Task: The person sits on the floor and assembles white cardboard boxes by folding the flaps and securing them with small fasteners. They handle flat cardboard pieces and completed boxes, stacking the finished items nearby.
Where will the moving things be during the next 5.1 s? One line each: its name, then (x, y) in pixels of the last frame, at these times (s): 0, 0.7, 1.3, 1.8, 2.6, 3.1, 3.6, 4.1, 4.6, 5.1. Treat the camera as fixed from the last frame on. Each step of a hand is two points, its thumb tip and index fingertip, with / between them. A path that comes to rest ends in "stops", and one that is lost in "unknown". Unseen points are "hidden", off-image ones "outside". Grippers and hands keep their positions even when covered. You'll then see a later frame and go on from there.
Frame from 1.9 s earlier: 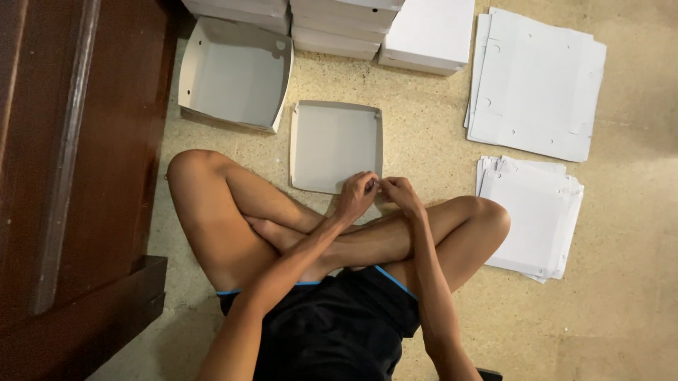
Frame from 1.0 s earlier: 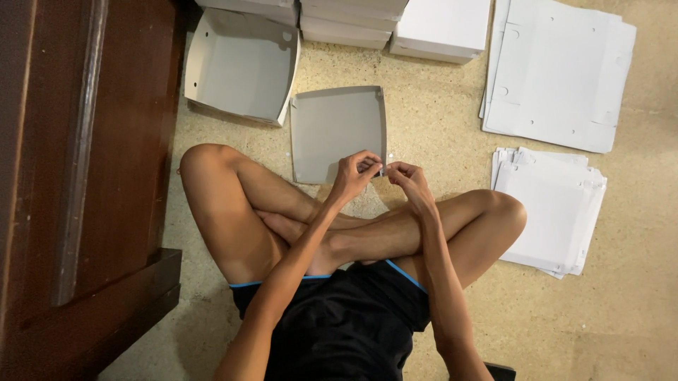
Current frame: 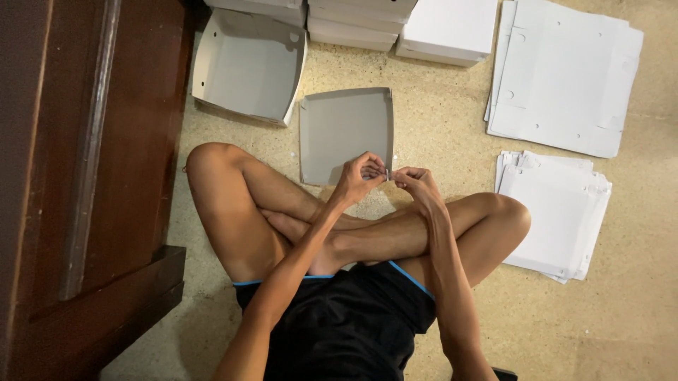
white cardboard box lid: (346, 135) (347, 136) (343, 138) (340, 139) (345, 145) (343, 143) (224, 128) (295, 154) (381, 122) (338, 120)
deep cardboard box base with holes: (250, 66) (250, 66) (250, 66) (250, 66) (250, 66) (250, 66) (233, 66) (321, 106) (302, 146) (302, 146)
left hand: (387, 176)/(383, 166) (388, 177)/(389, 169) (384, 179)/(385, 173) (381, 180)/(381, 172) (392, 187)/(390, 183) (375, 186)/(377, 178) (173, 216)/(164, 200) (222, 192)/(216, 189) (322, 132)/(318, 127) (277, 135)/(281, 129)
right hand: (391, 175)/(393, 180) (389, 174)/(394, 181) (383, 177)/(387, 178) (386, 178)/(382, 179) (387, 180)/(388, 184) (399, 168)/(401, 177) (291, 134)/(293, 135) (355, 179)/(355, 169) (394, 184)/(406, 172) (365, 159)/(388, 152)

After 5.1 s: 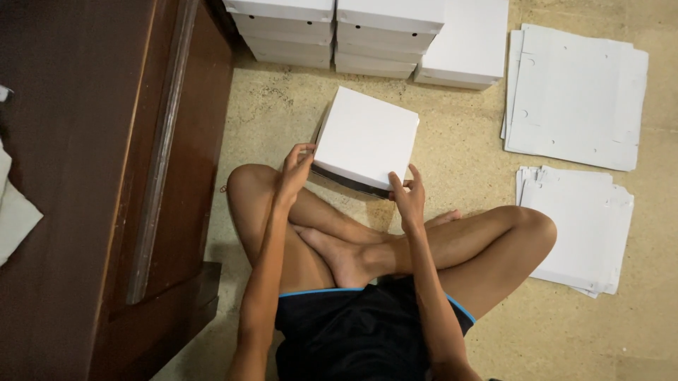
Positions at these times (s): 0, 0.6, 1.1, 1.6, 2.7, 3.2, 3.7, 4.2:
white cardboard box lid: (367, 139) (365, 141) (365, 140) (370, 153) (361, 167) (370, 139) (361, 146) (359, 148)
left hand: (312, 153)/(314, 148) (319, 163)/(311, 158) (314, 156)/(313, 154) (308, 149)/(311, 146) (305, 134)/(303, 135) (347, 102)/(341, 87) (319, 153)/(305, 152) (311, 159)/(303, 156)
right hand: (392, 173)/(412, 167) (390, 178)/(406, 174) (422, 158)/(414, 160) (441, 153)/(433, 149) (417, 195)/(424, 187) (404, 197)/(410, 190) (393, 195)/(395, 196) (390, 194)/(393, 194)

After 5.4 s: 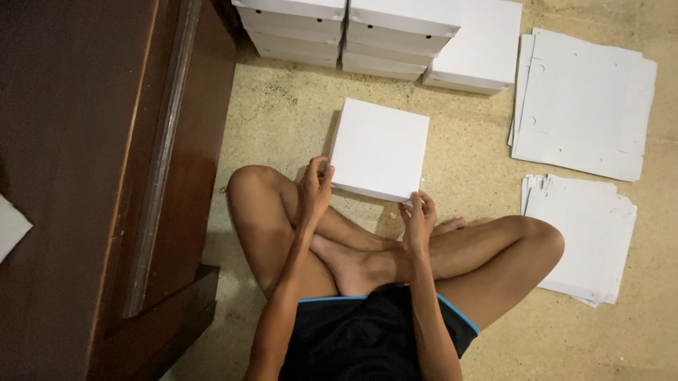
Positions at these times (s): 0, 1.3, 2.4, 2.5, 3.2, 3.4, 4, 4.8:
left hand: (330, 166)/(327, 160) (343, 174)/(331, 167) (342, 176)/(332, 170) (341, 175)/(331, 169) (346, 181)/(331, 167) (343, 189)/(335, 159) (343, 184)/(350, 164) (345, 186)/(349, 164)
right hand: (414, 193)/(415, 192) (419, 191)/(424, 192) (419, 188)/(422, 186) (420, 188)/(423, 186) (416, 188)/(420, 184) (416, 186)/(421, 184) (422, 183)/(430, 176) (421, 185)/(429, 178)

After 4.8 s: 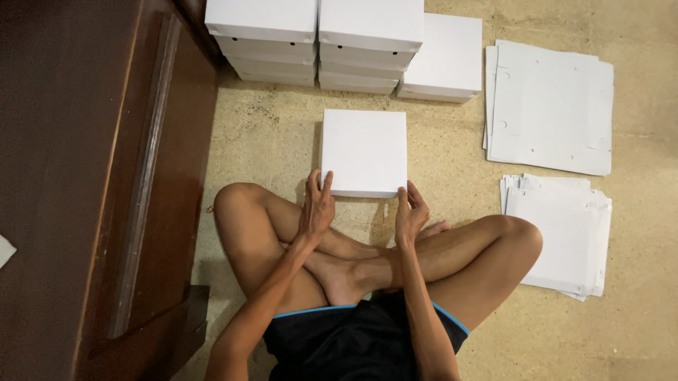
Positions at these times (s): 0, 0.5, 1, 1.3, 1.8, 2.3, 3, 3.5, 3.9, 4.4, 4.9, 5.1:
white cardboard box lid: (364, 152) (365, 149) (364, 150) (364, 150) (363, 150) (364, 147) (361, 147) (361, 145) (361, 145) (361, 145) (376, 172) (382, 187)
left hand: (328, 196)/(331, 174) (334, 193)/(330, 169) (335, 193)/(332, 173) (344, 197)/(333, 173) (331, 185)/(317, 178) (327, 180)/(320, 179) (323, 179)/(319, 178) (322, 176)/(317, 176) (323, 176)/(314, 166) (320, 178)/(313, 167) (350, 203)/(332, 192) (342, 172)/(322, 153)
right hand: (401, 190)/(408, 183) (402, 187)/(410, 181) (400, 187)/(408, 183) (401, 187)/(408, 183) (399, 184)/(405, 186) (399, 183)/(401, 185) (398, 182)/(404, 179) (397, 182)/(402, 179) (398, 182)/(404, 179) (398, 182)/(403, 178) (430, 186)/(431, 179) (435, 178)/(433, 168)

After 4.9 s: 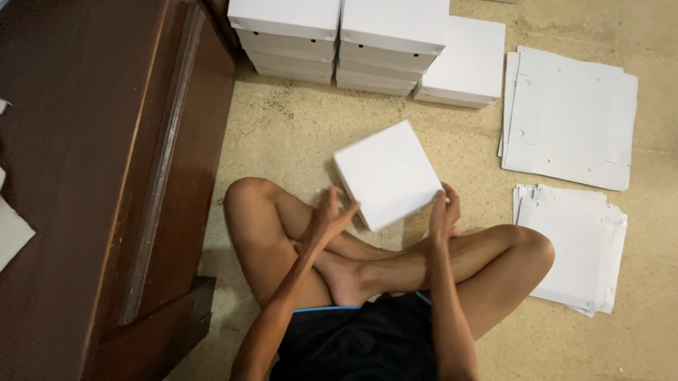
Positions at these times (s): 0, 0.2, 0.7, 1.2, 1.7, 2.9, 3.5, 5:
white cardboard box lid: (388, 175) (393, 190) (396, 190) (391, 181) (472, 145) (481, 29) (490, 34) (490, 34)
deep cardboard box base with holes: hidden (389, 197) (391, 200) (388, 189) (468, 152) (470, 68) (478, 73) (478, 73)
flat cardboard box blank with holes: (571, 119) (571, 119) (571, 119) (571, 119) (571, 119) (571, 119) (571, 119) (606, 92)
left hand: (360, 204)/(342, 192) (355, 173)/(335, 153) (354, 180)/(354, 164) (361, 181)/(351, 158) (356, 177)/(333, 153) (363, 172)/(340, 149) (383, 182)/(365, 149) (637, 91)/(632, 91)
right hand: (441, 192)/(443, 184) (447, 184)/(445, 173) (451, 179)/(458, 176) (417, 189)/(432, 182) (508, 160)/(520, 170) (529, 28)/(542, 23) (451, 206)/(452, 191) (541, 172)/(538, 169)

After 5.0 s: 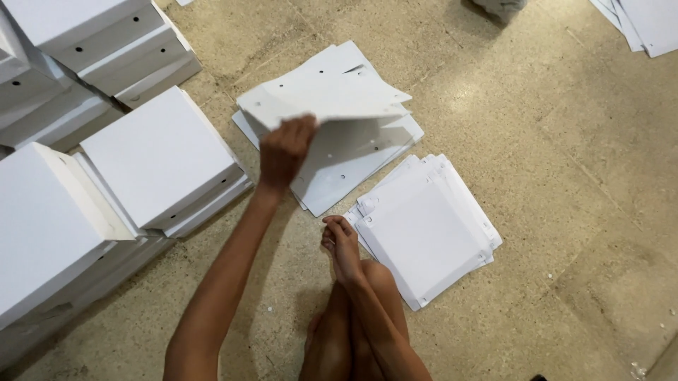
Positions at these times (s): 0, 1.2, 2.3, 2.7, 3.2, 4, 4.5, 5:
flat cardboard box blank with holes: (323, 97) (203, 339) (226, 312) (225, 304) (225, 305) (217, 312) (217, 304) (216, 293)
left hand: (312, 119)/(310, 120) outside outside outside outside outside outside outside
right hand: (329, 222)/(324, 222) (303, 337)/(323, 298) (293, 344)/(287, 324) (295, 334)/(290, 312) (288, 353)/(287, 318) (283, 360)/(268, 331) (258, 348)/(267, 331) (258, 315)/(270, 307)

